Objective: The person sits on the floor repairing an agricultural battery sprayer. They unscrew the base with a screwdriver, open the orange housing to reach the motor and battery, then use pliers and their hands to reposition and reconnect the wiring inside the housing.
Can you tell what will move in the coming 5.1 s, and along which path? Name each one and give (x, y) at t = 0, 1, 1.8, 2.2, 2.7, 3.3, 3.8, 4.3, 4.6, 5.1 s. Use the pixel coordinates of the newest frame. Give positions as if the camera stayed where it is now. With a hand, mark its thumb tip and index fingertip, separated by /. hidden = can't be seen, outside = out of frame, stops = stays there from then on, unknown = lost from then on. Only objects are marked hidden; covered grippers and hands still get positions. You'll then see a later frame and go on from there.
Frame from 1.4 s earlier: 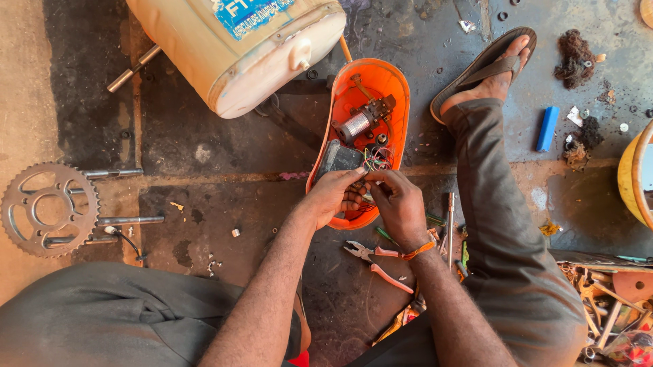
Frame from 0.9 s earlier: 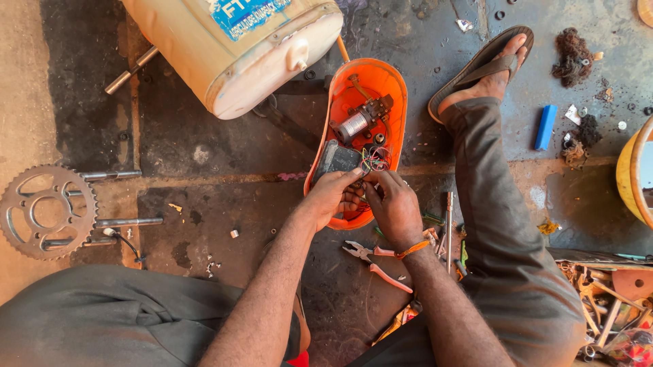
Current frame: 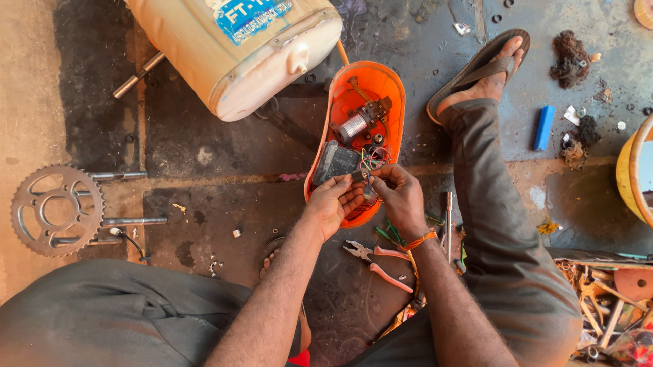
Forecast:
left hand: (346, 178)/(351, 179) (358, 176)/(360, 180) (364, 178)/(358, 178) (356, 178)/(352, 185) (355, 184)/(347, 183) (351, 181)/(352, 189) (352, 178)/(354, 186) (357, 132)/(353, 124) (352, 127)/(350, 129) (344, 161)/(341, 160)
right hand: (371, 178)/(371, 176) (374, 173)/(377, 174) (382, 168)/(384, 176) (371, 173)/(374, 175) (368, 174)/(371, 176) (365, 175)/(370, 178) (367, 175)/(370, 175) (363, 181)/(368, 182) (359, 183)/(365, 185) (362, 177)/(366, 179)

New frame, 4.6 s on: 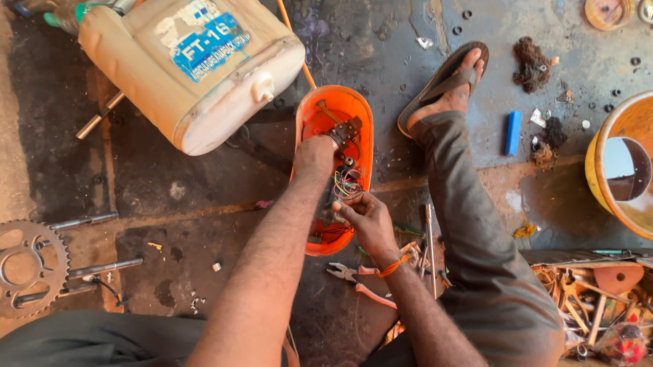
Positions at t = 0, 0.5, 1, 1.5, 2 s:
left hand: (327, 146)/(326, 148) (320, 184)/(317, 182) (324, 200)/(330, 208) (316, 198)/(327, 207) (313, 188)/(303, 183)
right hand: (337, 205)/(343, 205) (339, 198)/(344, 199) (337, 196)/(343, 196) (326, 218)/(329, 205) (355, 207)/(355, 200)

